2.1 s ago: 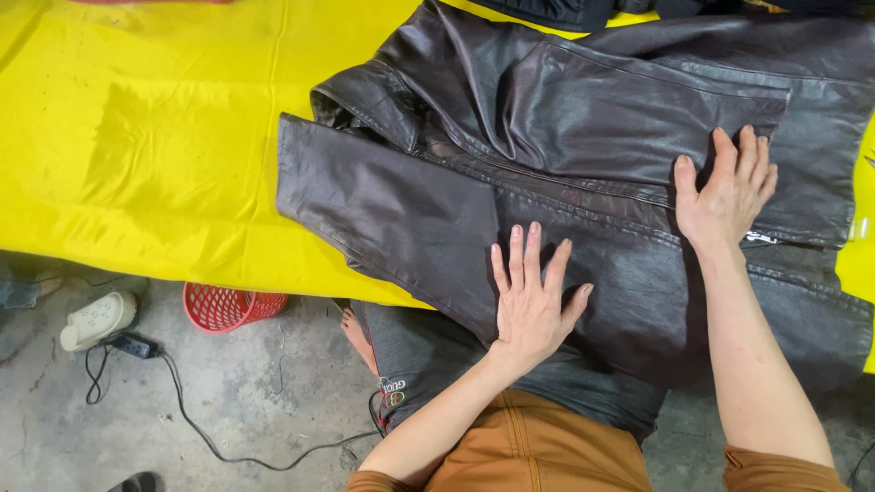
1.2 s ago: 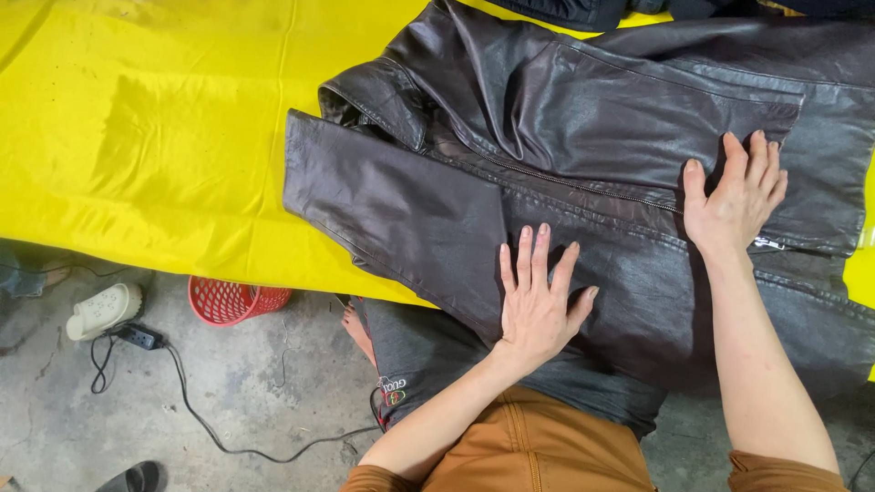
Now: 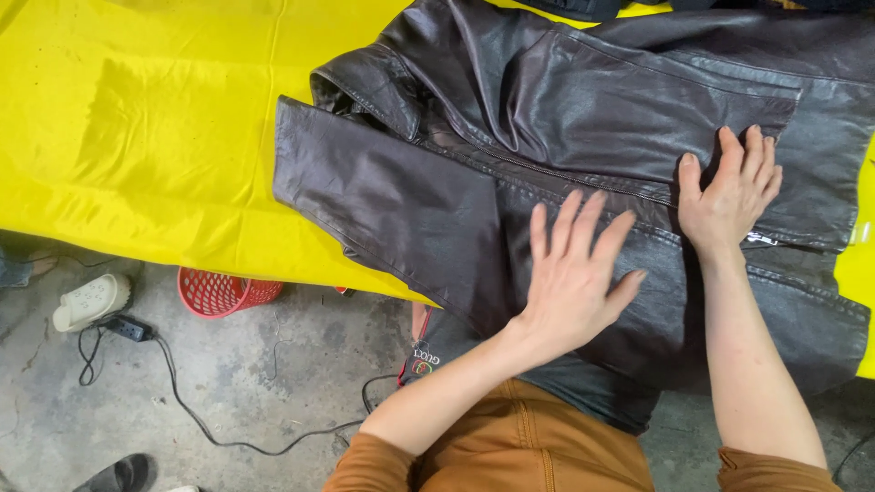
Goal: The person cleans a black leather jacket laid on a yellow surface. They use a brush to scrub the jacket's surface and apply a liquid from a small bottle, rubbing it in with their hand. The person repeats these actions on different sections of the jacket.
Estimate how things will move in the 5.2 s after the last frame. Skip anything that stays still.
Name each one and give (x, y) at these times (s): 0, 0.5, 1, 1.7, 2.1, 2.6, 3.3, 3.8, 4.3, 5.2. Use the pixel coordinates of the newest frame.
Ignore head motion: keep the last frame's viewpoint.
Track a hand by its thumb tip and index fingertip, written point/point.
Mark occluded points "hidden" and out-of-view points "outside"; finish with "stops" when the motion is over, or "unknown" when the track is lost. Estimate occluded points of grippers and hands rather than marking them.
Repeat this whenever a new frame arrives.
black leather jacket: (581, 186) (581, 186) (581, 186) (581, 186) (562, 185) (577, 182) (572, 168) (572, 181) stops
left hand: (640, 268)/(628, 214) (631, 146)/(614, 100) (619, 134)/(596, 90) (539, 69)/(540, 40) (544, 57)/(544, 42) (548, 49)/(549, 27) (655, 102)/(669, 43) (613, 46)/(602, 40) (616, 47)/(577, 44) (636, 120)/(631, 70)
right hand: (689, 158)/(724, 133) (684, 161)/(726, 131) (677, 161)/(727, 131) (731, 149)/(793, 126) (771, 104)/(782, 108) (801, 106)/(812, 110) (802, 64)/(854, 34) (784, 76)/(812, 78) (776, 110)/(788, 106) (772, 102)/(792, 103)

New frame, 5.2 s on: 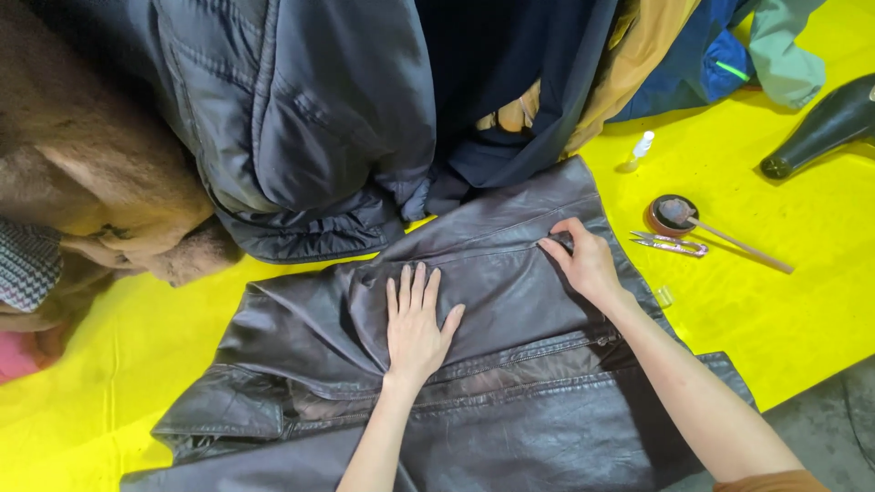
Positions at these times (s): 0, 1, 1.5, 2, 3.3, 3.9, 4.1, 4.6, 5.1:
small spray bottle with white top: (640, 149) (640, 149) (627, 164) (590, 161) (505, 304) (576, 273) (569, 281) (512, 308) (504, 294)
left hand: (461, 307)/(435, 274) (458, 307)/(432, 271) (458, 307)/(432, 272) (460, 309)/(435, 274) (480, 292)/(469, 272) (431, 298)/(417, 282) (431, 317)/(405, 293) (422, 326)/(402, 292) (433, 322)/(401, 292)
right hand: (542, 241)/(555, 233) (620, 173)/(658, 136) (621, 162)/(632, 156) (592, 156)/(595, 140) (507, 316)/(492, 266) (567, 283)/(568, 250) (559, 287)/(563, 260) (515, 321)/(505, 296) (505, 305)/(501, 280)

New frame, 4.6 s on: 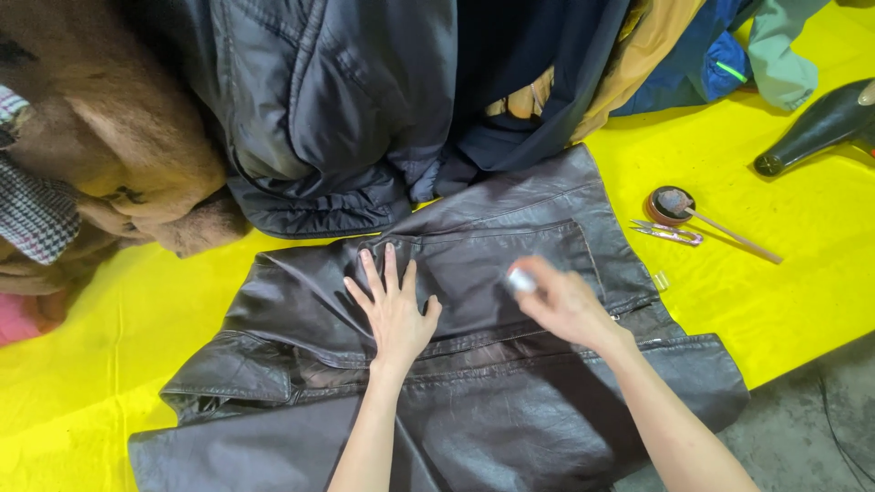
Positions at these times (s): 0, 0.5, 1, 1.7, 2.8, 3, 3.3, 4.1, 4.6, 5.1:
small spray bottle with white top: (522, 282) (515, 269) (552, 245) (577, 258) (568, 259) (524, 256) (535, 276) (561, 249) (565, 274) (539, 255)
left hand: (431, 300)/(413, 267) (443, 296)/(412, 266) (453, 304)/(412, 266) (450, 303)/(411, 266) (431, 302)/(411, 265) stops
right hand: (525, 295)/(515, 272) (515, 280)/(510, 256) (544, 253)/(545, 233) (568, 269)/(568, 250) (558, 262)/(559, 250) (522, 262)/(521, 249) (536, 281)/(531, 269) (553, 254)/(554, 245) (562, 280)/(557, 267) (537, 259)/(535, 248)

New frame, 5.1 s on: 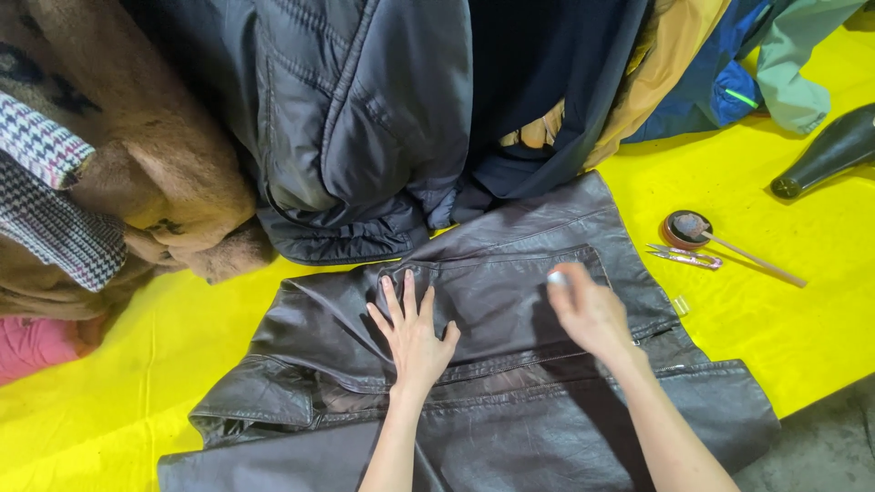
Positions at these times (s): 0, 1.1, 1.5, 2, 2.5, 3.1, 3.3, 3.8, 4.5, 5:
small spray bottle with white top: (558, 282) (549, 307) (526, 285) (594, 270) (546, 292) (559, 284) (564, 260) (590, 267) (571, 272) (585, 277)
right hand: (556, 285)/(554, 274) (548, 316)/(544, 299) (521, 296)/(521, 276) (583, 275)/(590, 262) (543, 299)/(542, 283) (554, 293)/(555, 277) (552, 272)/(557, 257) (577, 275)/(580, 260) (561, 283)/(564, 268) (572, 286)/(575, 270)

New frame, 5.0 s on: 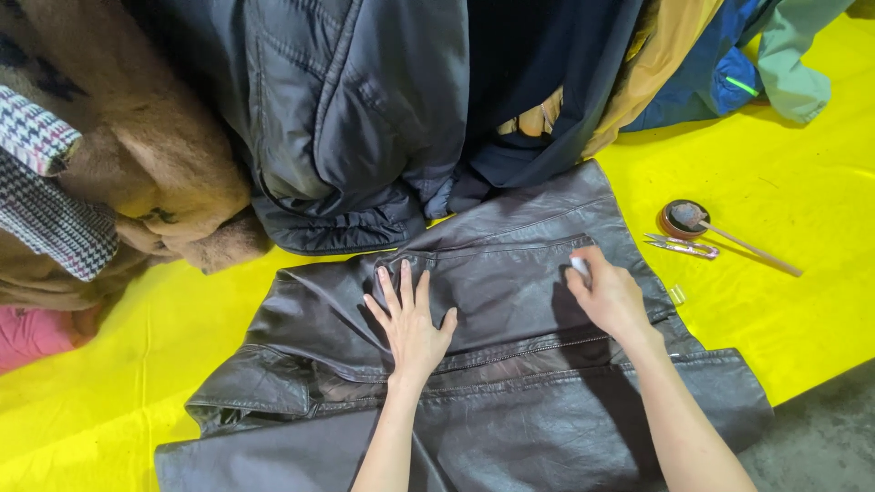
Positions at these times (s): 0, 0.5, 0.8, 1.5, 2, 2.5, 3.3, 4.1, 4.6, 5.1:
small spray bottle with white top: (581, 268) (517, 284) (564, 308) (505, 275) (602, 274) (655, 172) (651, 166) (650, 174) stops
wooden-handled brush: (736, 241) (736, 241) (736, 241) (736, 241) (736, 241) (736, 241) (736, 241) (731, 249) (601, 278) (597, 265)
right hand: (568, 276)/(571, 260) (513, 294)/(506, 278) (558, 318)/(550, 300) (502, 287)/(498, 268) (589, 281)/(590, 261) (637, 172)/(644, 161) (633, 173)/(658, 145) (748, 258)/(752, 252) (627, 286)/(615, 272) (624, 273)/(611, 268)

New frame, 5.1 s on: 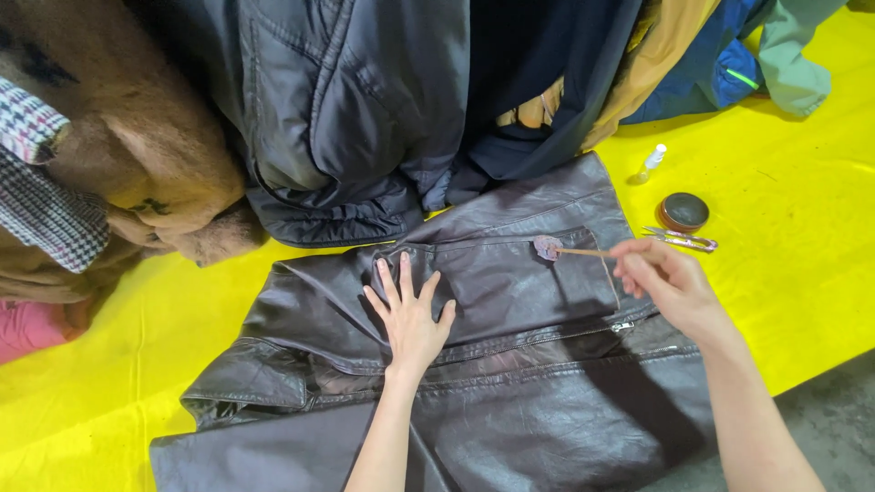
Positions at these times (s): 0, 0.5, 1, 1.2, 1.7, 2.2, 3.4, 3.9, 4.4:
wooden-handled brush: (602, 253) (597, 257) (604, 263) (597, 283) (622, 260) (609, 240) (608, 249) (582, 269) (566, 277)
right hand: (627, 261)/(613, 256) (621, 256)/(601, 257) (635, 249)/(614, 259) (640, 249)/(618, 265) (665, 242)/(643, 258) (639, 226)/(619, 238) (626, 248)/(608, 255) (611, 257)/(594, 264) (599, 259)/(581, 267)

